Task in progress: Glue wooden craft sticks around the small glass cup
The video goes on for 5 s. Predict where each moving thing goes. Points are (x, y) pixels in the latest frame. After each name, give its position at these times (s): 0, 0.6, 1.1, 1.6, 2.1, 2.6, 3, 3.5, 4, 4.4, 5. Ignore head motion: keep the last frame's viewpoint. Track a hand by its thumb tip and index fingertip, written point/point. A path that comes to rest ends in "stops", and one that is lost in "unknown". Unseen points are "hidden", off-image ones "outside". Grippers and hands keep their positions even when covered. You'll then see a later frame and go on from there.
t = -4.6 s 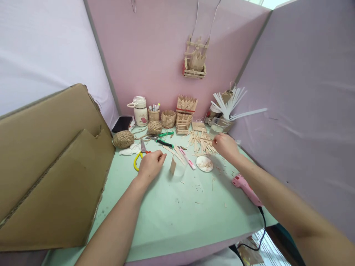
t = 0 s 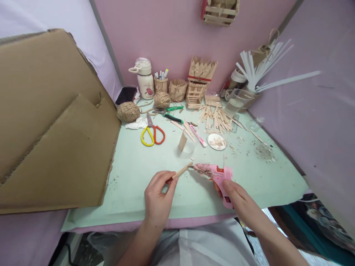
pink hot glue gun: (219, 177) (221, 174) (240, 173) (254, 173) stops
wooden craft stick: (183, 171) (183, 171) (184, 173) (195, 172) (199, 155) (191, 150) (189, 152) (189, 152) (190, 150) stops
left hand: (174, 178)/(176, 176) (174, 178)/(176, 176) (176, 179)/(178, 178) (184, 182)/(194, 178) (179, 153)/(181, 131) (180, 152)/(189, 132) (180, 155)/(189, 132) (181, 155)/(190, 139) (188, 158)/(192, 133) (188, 156)/(192, 135) (188, 154)/(192, 136)
right hand: (221, 179)/(219, 195) (223, 176)/(218, 186) unknown

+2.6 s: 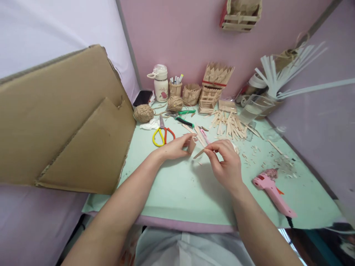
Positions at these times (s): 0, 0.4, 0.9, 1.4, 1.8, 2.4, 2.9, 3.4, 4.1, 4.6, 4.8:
left hand: (189, 155)/(199, 136) (188, 158)/(199, 136) (190, 158)/(199, 143) (196, 161)/(202, 137) (196, 160)/(202, 140) (196, 158)/(201, 140) (195, 163)/(199, 139) (196, 161)/(198, 145) stops
right hand: (206, 148)/(206, 154) (204, 151)/(204, 156) (203, 151)/(203, 155) (203, 151)/(203, 156) (203, 150)/(203, 155) (203, 151)/(202, 153) (200, 156)/(210, 142) (198, 154)/(204, 140) (197, 157)/(208, 135) (197, 157)/(193, 144) (197, 156)/(194, 144)

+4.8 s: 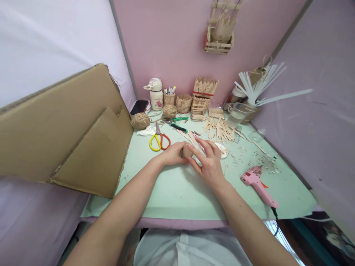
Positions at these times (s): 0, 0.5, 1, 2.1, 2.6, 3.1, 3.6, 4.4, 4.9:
right hand: (191, 157)/(187, 145) (207, 150)/(210, 135) (196, 160)/(197, 146) (195, 149)/(192, 153) (196, 150)/(193, 153) (200, 149)/(196, 147) (203, 149)/(198, 145) (200, 154)/(193, 148) (200, 155)/(193, 148)

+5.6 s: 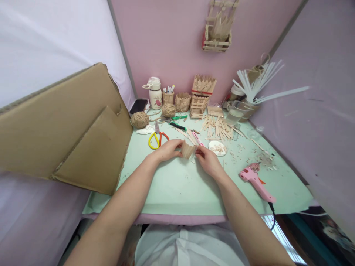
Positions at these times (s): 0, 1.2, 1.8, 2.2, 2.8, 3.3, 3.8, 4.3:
pink hot glue gun: (252, 177) (252, 177) (252, 177) (252, 177) (252, 177) (252, 177) (252, 171) (264, 150)
small glass cup with sticks glued on: (190, 151) (189, 149) (186, 144) stops
left hand: (182, 155)/(185, 148) (176, 146)/(182, 142) (197, 153)/(189, 134) (195, 152)/(191, 137) (194, 149)/(187, 133) (194, 152)/(184, 130) (185, 142)/(179, 124) (189, 147)/(179, 126)
right hand: (199, 155)/(191, 148) (201, 155)/(197, 150) (193, 157)/(191, 148) (193, 157)/(191, 148) (192, 155)/(192, 145) (238, 167)/(239, 159) (252, 176)/(256, 169) (261, 154)/(264, 150)

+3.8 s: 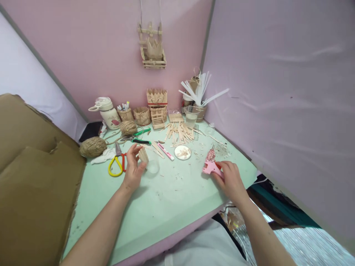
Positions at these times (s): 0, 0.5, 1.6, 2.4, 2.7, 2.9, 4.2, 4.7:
pink hot glue gun: (211, 167) (216, 145) hidden (209, 142) (209, 142) (209, 142) (216, 144) (214, 143)
translucent hot glue stick: hidden hidden hidden hidden hidden hidden (181, 161) (192, 166)
left hand: (144, 162)/(136, 144) (149, 165)/(138, 145) (156, 169)/(140, 146) (139, 162)/(130, 147) (139, 162)/(131, 148) (140, 162)/(132, 148) (186, 160)/(189, 159) (192, 162)/(196, 159)
right hand: (213, 171)/(214, 164) (216, 149)/(218, 144) (169, 133)/(174, 125) (210, 93)/(209, 93) (204, 95)/(205, 93) (200, 98)/(203, 94) (215, 154)/(214, 149) (215, 147)/(217, 147)

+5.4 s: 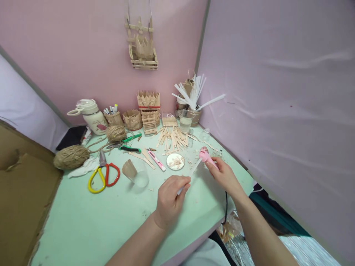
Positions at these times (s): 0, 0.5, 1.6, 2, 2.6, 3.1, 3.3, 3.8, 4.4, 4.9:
pink hot glue gun: (206, 157) (205, 162) (214, 161) (216, 159) (206, 166) (206, 166) (206, 166) (206, 166) (206, 166) (213, 163)
translucent hot glue stick: (189, 177) (192, 182) (190, 180) (197, 172) (197, 174) (197, 174) (197, 174) (197, 174) (198, 172) (199, 170)
wooden craft stick: hidden hidden hidden hidden hidden hidden hidden (162, 130) (178, 190) (139, 189)
left hand: (187, 185)/(192, 180) (189, 190)/(196, 186) (195, 185)/(188, 172) (190, 188)/(190, 176) (194, 193)/(199, 188) (195, 195)/(200, 193) (195, 194)/(199, 194) (194, 192)/(199, 190) (180, 191)/(183, 188) (142, 190)/(146, 186)
right hand: (207, 161)/(206, 161) (205, 168)/(207, 161) (211, 168)/(213, 161) (216, 163)/(219, 161) (174, 135)/(175, 132) (165, 135)/(167, 133) (164, 135)/(168, 135) (166, 131)/(167, 131) (181, 187)/(184, 192) (211, 167)/(215, 162)

